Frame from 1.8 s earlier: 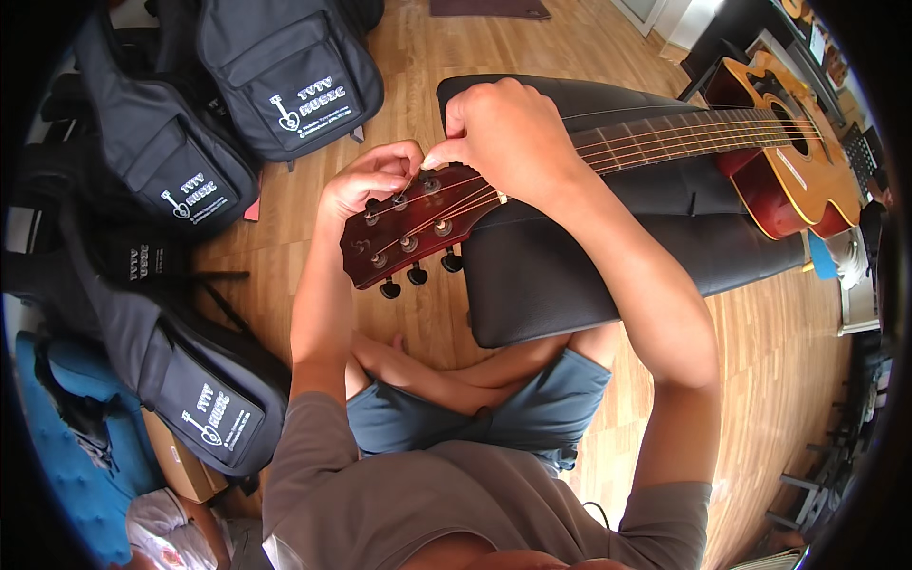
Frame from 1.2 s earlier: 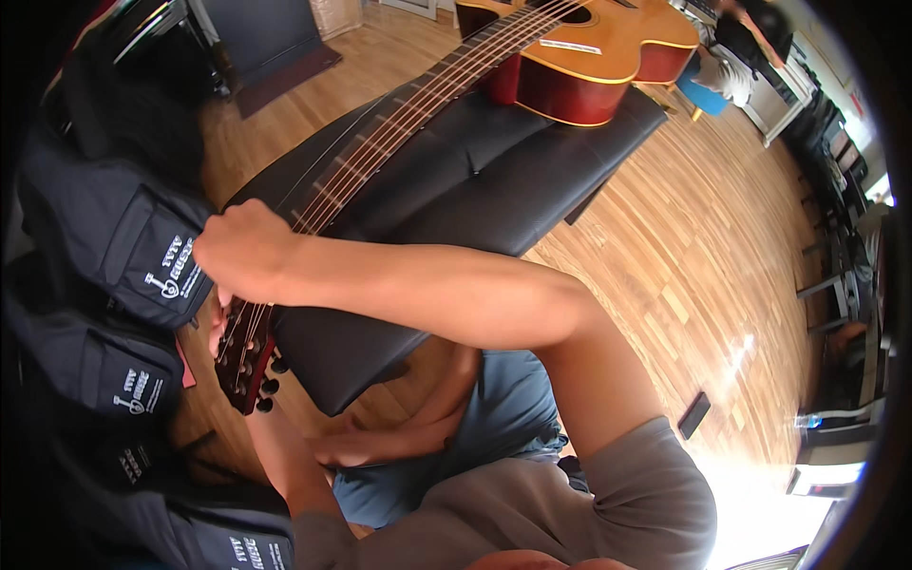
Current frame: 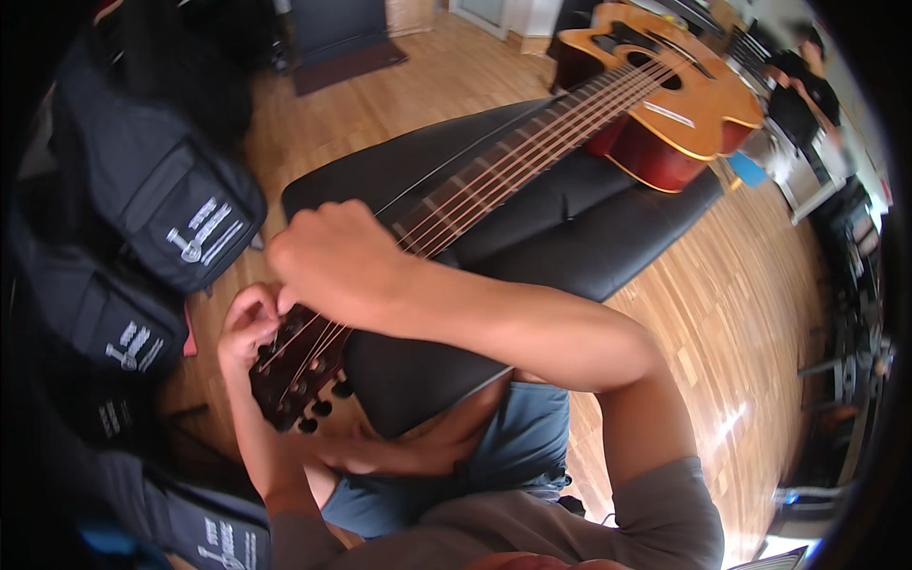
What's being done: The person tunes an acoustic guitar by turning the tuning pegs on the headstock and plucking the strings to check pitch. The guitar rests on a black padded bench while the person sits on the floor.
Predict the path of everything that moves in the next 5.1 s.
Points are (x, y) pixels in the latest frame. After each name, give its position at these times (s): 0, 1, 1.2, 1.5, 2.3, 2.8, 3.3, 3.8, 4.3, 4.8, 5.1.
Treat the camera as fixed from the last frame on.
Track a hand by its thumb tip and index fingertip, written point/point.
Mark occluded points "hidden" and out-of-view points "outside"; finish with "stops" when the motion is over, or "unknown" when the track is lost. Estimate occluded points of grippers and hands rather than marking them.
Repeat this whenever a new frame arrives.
thin steel guitar string: (456, 157) (417, 190) (418, 192) (422, 192) (419, 193) (422, 184) (417, 189) stops
left hand: (271, 326)/(268, 315) (290, 310)/(295, 306) (292, 321)/(286, 304) (290, 325)/(293, 303) (281, 325)/(285, 309) (286, 318)/(283, 310) (286, 340)/(283, 308) (288, 313)/(288, 306) (282, 323)/(288, 309) (277, 324)/(274, 316) (290, 342)/(277, 314)

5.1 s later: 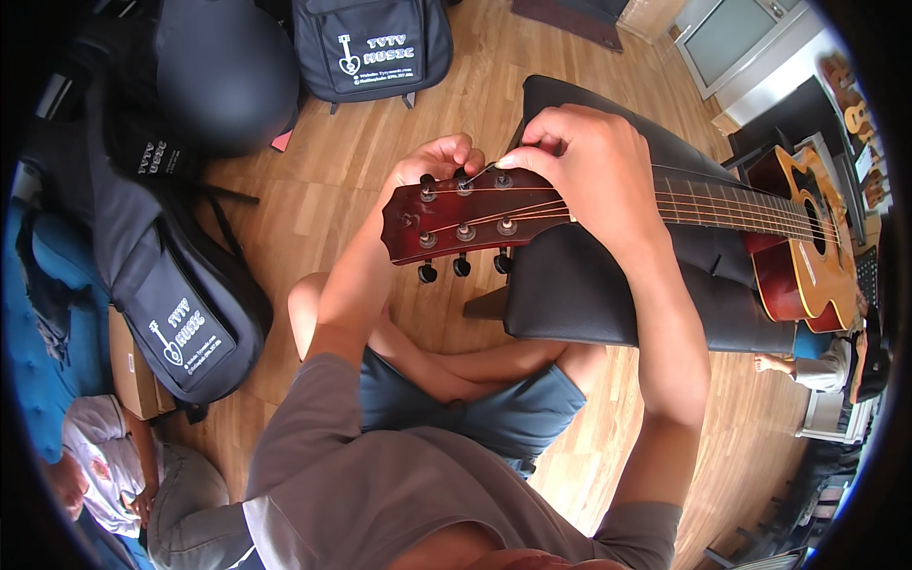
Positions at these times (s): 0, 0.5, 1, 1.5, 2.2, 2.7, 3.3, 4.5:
black tuning peg: (462, 174) (459, 175) (448, 176) (453, 181) (442, 176) (452, 175) stops
thin steel guitar string: (678, 170) (675, 170) (691, 169) (677, 173) (691, 176) (695, 175) (700, 185) (710, 187)
left hand: (447, 190)/(450, 159) (462, 170)/(470, 163) (449, 163)/(448, 154) (463, 171)/(468, 166) (441, 172)/(439, 163) (454, 167)/(460, 162) (464, 166)/(471, 163) (461, 159)/(465, 155)
right hand: (513, 160)/(540, 148) (511, 160)/(537, 150) (509, 160)/(538, 151) (513, 164)/(538, 160) (509, 165)/(535, 158) (520, 164)/(535, 164) (529, 173)/(540, 167) (545, 174)/(551, 170)

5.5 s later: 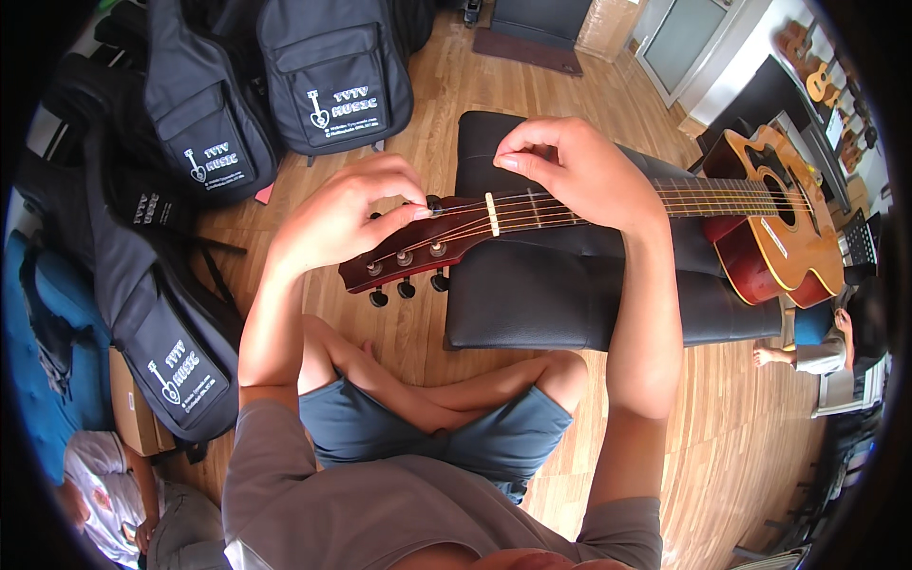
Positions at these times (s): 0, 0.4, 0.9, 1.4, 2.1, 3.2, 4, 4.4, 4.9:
thin steel guitar string: (663, 180) (635, 174) (574, 164) (551, 166) (514, 195) (493, 160) (500, 159) stops
left hand: (419, 217)/(422, 204) (387, 176)/(403, 182) (394, 195)/(409, 206) (392, 190)/(396, 210) (395, 221)/(430, 185) (411, 222)/(426, 205) (399, 210)/(408, 202) (404, 207)/(418, 202) (404, 205)/(405, 203)
right hand: (507, 162)/(505, 162) (466, 181)/(467, 176) (445, 210)/(456, 201) (464, 207)/(469, 197) (429, 223)/(421, 208) (421, 237)/(425, 212) (416, 222)/(426, 208) (417, 224)/(426, 211) (416, 222)/(421, 205)

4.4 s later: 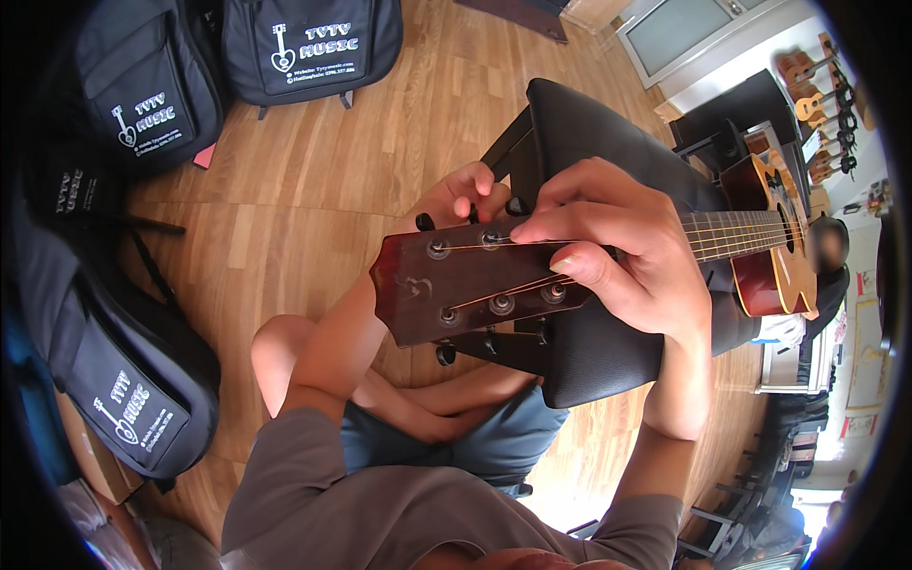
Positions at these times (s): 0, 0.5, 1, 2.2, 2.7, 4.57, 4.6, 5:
black tuning peg: (473, 212) (473, 214) (475, 216) (438, 222) (445, 219) (451, 221) stops
thin steel guitar string: (703, 217) (706, 221) (697, 221) (746, 235) (738, 229) stops
left hand: (449, 200)/(469, 196) (454, 200)/(454, 196) (460, 211)/(480, 190) (422, 195)/(426, 188) (436, 206)/(451, 196) (434, 196)/(446, 185) stops
right hand: (539, 265)/(538, 238) (541, 263)/(535, 228) (562, 265)/(532, 229) (547, 291)/(523, 241) (543, 282)/(519, 242) (537, 290)/(529, 257) stops

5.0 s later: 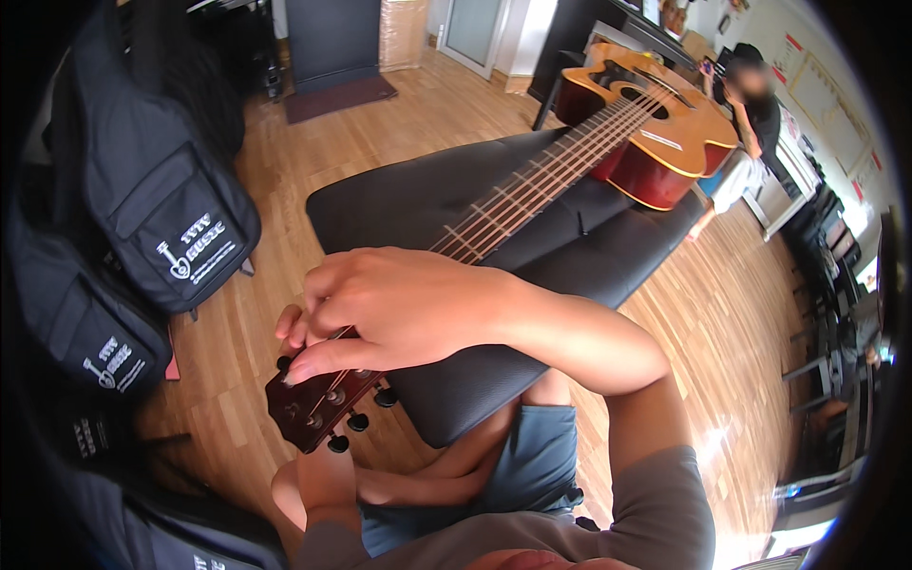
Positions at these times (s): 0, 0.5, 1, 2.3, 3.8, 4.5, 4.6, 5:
left hand: (294, 329)/(304, 312) (301, 321)/(314, 301) (305, 323)/(313, 309) (299, 330)/(308, 308) (304, 324)/(313, 303) (311, 320)/(321, 306) (307, 318)/(315, 305) (289, 331)/(301, 328)
right hand: (308, 383)/(335, 351) (305, 383)/(332, 350) (310, 384)/(340, 355) (314, 378)/(326, 353) (316, 355)/(343, 333) (344, 307)/(332, 299) (346, 307)/(334, 299) (368, 310)/(361, 297)

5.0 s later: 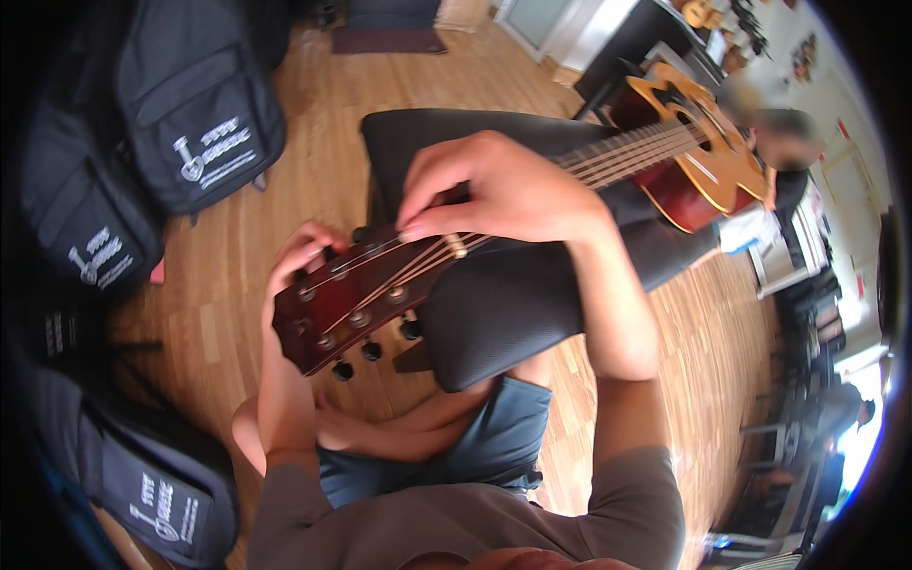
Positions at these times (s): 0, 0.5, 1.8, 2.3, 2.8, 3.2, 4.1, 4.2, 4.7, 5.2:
black tuning peg: (329, 254) (312, 250) hidden hidden hidden hidden (288, 258) (287, 260) (303, 249) (305, 253)
thin steel guitar string: (577, 162) (484, 171) (565, 136) (565, 136) (544, 144) (536, 149) (517, 152) (514, 152) (520, 151) (513, 153)
left hand: (311, 244)/(323, 244) (267, 234)/(299, 245) (234, 233)/(265, 239) (235, 241)/(267, 248) (248, 240)/(278, 247) (286, 234)/(303, 238) (319, 247)/(325, 239) (317, 242)/(324, 238) (284, 258)/(301, 246) (292, 245)/(306, 246)
right hand: (417, 235)/(411, 221) (514, 182)/(505, 168) (716, 123)/(706, 112) (690, 129)/(678, 122) (674, 124)/(669, 115) (665, 124)/(664, 122) stops

